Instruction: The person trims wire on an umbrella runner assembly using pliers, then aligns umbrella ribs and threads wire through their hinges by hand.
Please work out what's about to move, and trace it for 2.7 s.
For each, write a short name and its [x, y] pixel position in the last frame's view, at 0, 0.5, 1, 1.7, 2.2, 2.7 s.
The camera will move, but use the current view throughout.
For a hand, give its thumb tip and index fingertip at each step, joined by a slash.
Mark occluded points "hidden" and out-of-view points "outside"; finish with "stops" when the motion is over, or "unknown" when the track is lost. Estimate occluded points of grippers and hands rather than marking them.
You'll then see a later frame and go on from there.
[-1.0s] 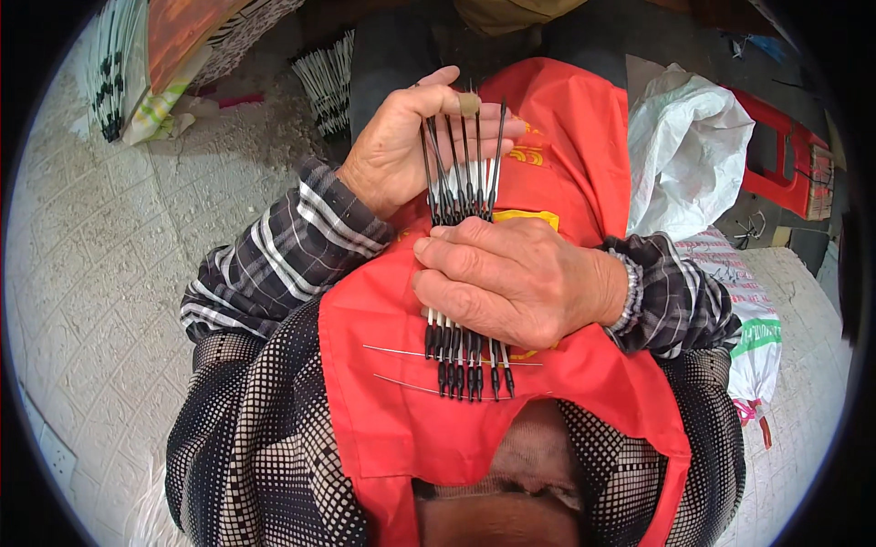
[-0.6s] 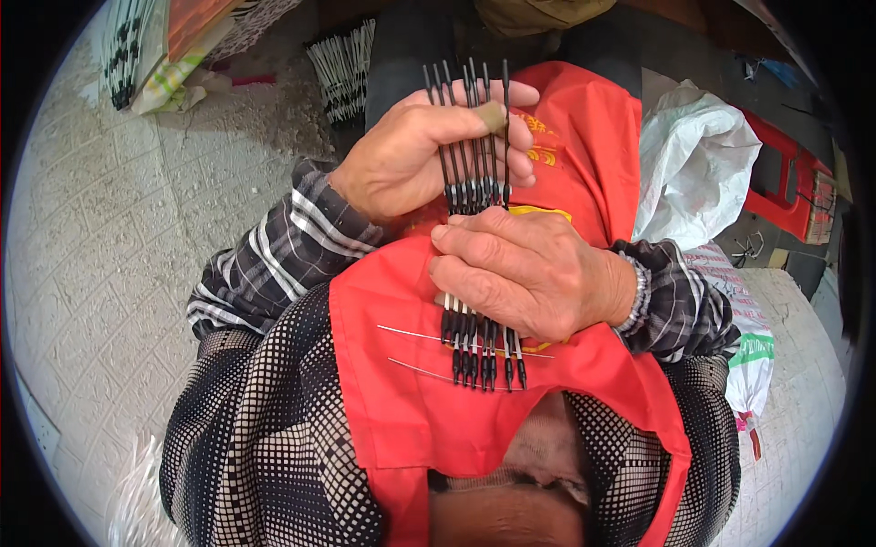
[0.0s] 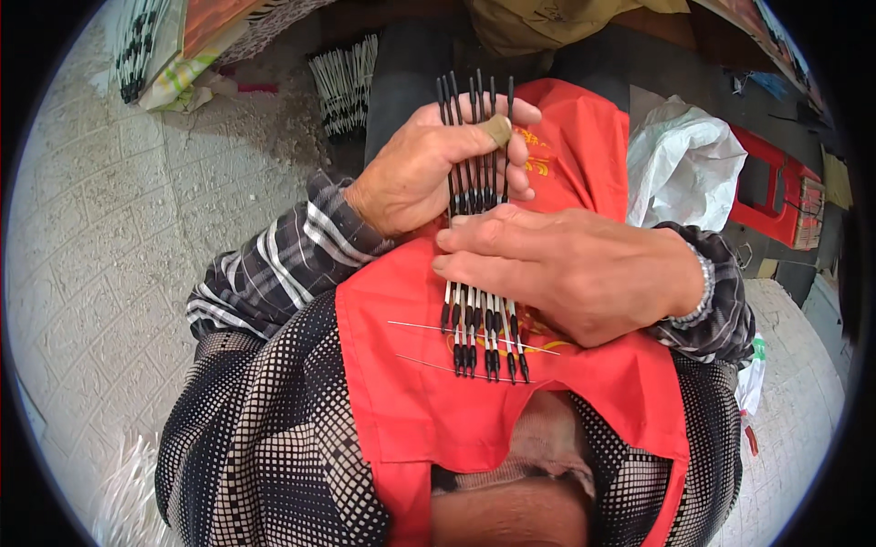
bundle of black and white umbrella ribs: [480, 226] [478, 208] [480, 193] [487, 200] stops
left hand: [498, 119]/[527, 116] [495, 128]/[534, 116] [499, 112]/[545, 102] [506, 112]/[548, 112] [507, 94]/[542, 106] [478, 84]/[523, 98]
right hand: [519, 297]/[468, 260] [489, 72]/[490, 76] [490, 60]/[501, 73] [508, 55]/[500, 59] [508, 51]/[496, 60] [503, 49]/[502, 65]

